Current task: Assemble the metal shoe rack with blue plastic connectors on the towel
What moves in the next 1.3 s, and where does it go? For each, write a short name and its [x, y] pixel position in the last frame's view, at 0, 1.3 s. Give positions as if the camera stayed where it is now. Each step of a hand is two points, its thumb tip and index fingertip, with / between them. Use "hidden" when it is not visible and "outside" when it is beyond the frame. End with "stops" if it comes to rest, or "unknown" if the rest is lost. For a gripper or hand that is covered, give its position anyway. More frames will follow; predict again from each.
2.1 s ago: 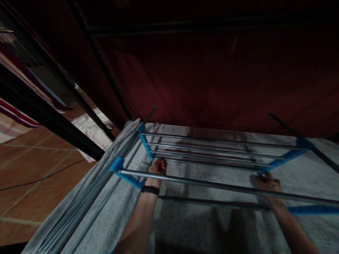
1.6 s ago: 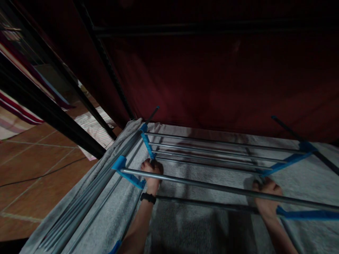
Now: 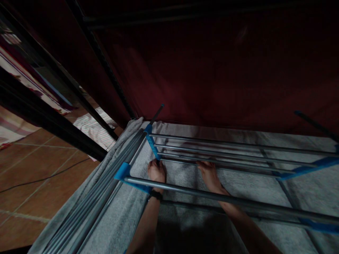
left hand: [160, 162]/[158, 160] [163, 163]/[164, 156]

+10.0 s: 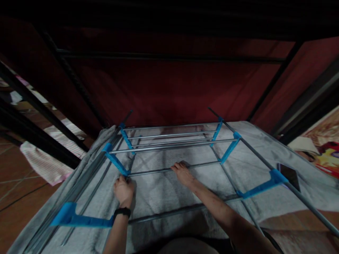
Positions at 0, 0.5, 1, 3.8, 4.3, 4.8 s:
left hand: [129, 180]/[126, 178] [128, 182]/[128, 180] [129, 181]/[128, 181] [133, 172]/[133, 176] [133, 173]/[133, 176] [154, 201]/[155, 189]
right hand: [178, 172]/[171, 171] [175, 173]/[170, 172] [175, 173]/[170, 172] [223, 165]/[224, 162] unknown

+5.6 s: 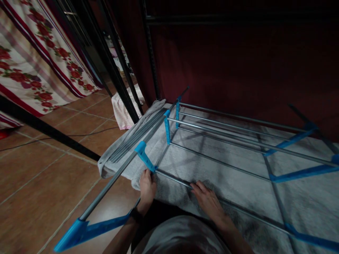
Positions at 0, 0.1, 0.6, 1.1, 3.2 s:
left hand: [152, 176]/[154, 171] [152, 176]/[155, 171] [152, 177]/[156, 172] [153, 176]/[156, 173] [160, 175]/[154, 175]
right hand: [195, 192]/[190, 186] [195, 192]/[190, 186] [195, 193]/[190, 188] [195, 194]/[190, 188] [269, 200]/[277, 200]

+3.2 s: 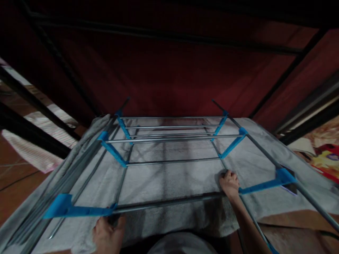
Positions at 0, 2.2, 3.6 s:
left hand: [120, 214]/[112, 219] [130, 168]/[119, 165] [210, 158]/[218, 155]
right hand: [224, 177]/[228, 173] [172, 165]/[167, 160] [222, 163]/[221, 156]

